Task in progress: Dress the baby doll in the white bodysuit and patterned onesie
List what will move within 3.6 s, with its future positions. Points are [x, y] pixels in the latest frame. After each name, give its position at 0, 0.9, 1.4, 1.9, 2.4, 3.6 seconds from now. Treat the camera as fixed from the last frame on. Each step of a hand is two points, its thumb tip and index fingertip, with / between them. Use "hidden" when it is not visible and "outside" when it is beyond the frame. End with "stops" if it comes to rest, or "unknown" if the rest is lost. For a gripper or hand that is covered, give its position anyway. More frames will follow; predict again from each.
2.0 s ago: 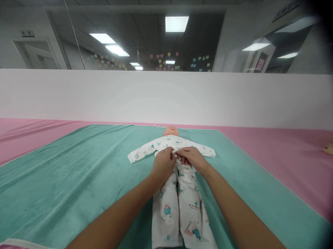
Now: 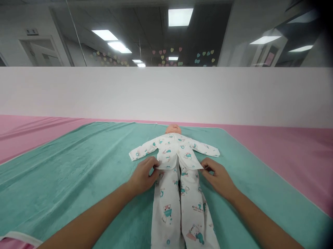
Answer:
left hand: [156, 170]/[157, 171] [131, 150]/[127, 154] [136, 150]/[133, 146] [132, 147]/[126, 136] [127, 147]/[119, 135] [133, 151]/[132, 148]
right hand: [204, 170]/[204, 172] [213, 151]/[216, 158] [216, 149]/[219, 154] [220, 145]/[221, 148] [226, 145]/[226, 146] [223, 146]/[222, 143]

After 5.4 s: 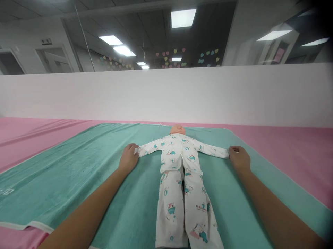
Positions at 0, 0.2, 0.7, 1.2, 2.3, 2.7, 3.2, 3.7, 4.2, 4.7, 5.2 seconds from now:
left hand: [136, 153]/[139, 147] [141, 151]/[142, 146] [148, 155]/[143, 145] unknown
right hand: [230, 148]/[230, 148] [224, 147]/[225, 145] [205, 153]/[209, 142] unknown

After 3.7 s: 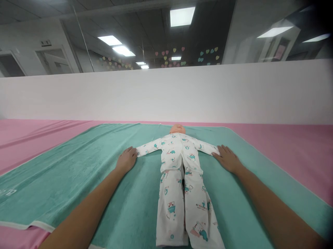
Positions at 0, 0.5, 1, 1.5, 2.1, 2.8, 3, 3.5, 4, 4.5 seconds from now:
left hand: [137, 152]/[137, 150] [162, 167]/[161, 169] [161, 172]/[160, 172] [167, 169]/[165, 160] [162, 166]/[160, 167] [159, 169]/[156, 174] [160, 166]/[158, 169] [162, 167]/[158, 173] [158, 166]/[154, 166] [156, 158]/[149, 167]
right hand: [214, 152]/[217, 147] [196, 154]/[197, 159] [200, 175]/[194, 170] [192, 172]/[193, 175] [198, 183]/[185, 174] [192, 166]/[186, 162] [193, 164]/[186, 162] [193, 164]/[187, 162] [195, 163]/[187, 161] [195, 162]/[186, 161]

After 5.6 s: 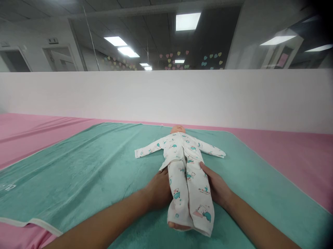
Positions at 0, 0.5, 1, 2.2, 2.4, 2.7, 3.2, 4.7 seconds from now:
right hand: [200, 164]/[189, 163] [199, 165]/[189, 163] [198, 165]/[189, 163] [197, 164]/[189, 161] [197, 165]/[190, 162] [198, 165]/[191, 163] [201, 165]/[198, 172] [208, 167]/[201, 162]

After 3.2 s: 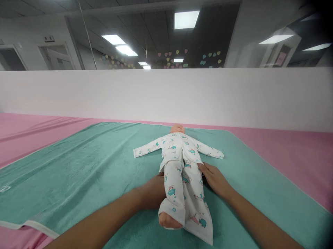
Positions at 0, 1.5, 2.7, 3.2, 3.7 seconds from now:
baby doll in patterned onesie: [181, 160] [184, 163] [180, 164] [182, 165] [189, 168]
left hand: [179, 197]/[183, 191] [166, 185]/[162, 192] [179, 194]/[183, 191] [180, 194]/[183, 195] [189, 237]/[191, 240]
right hand: [200, 164]/[197, 172] [207, 166]/[199, 162] [191, 187]/[185, 188] [183, 202]/[191, 208] [188, 209]/[201, 213]

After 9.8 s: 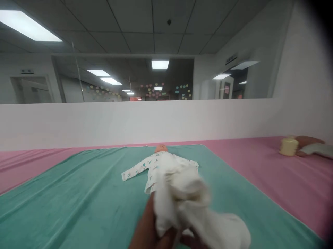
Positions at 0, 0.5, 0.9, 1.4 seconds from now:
baby doll in patterned onesie: [161, 165] [161, 165] [161, 165] [154, 168]

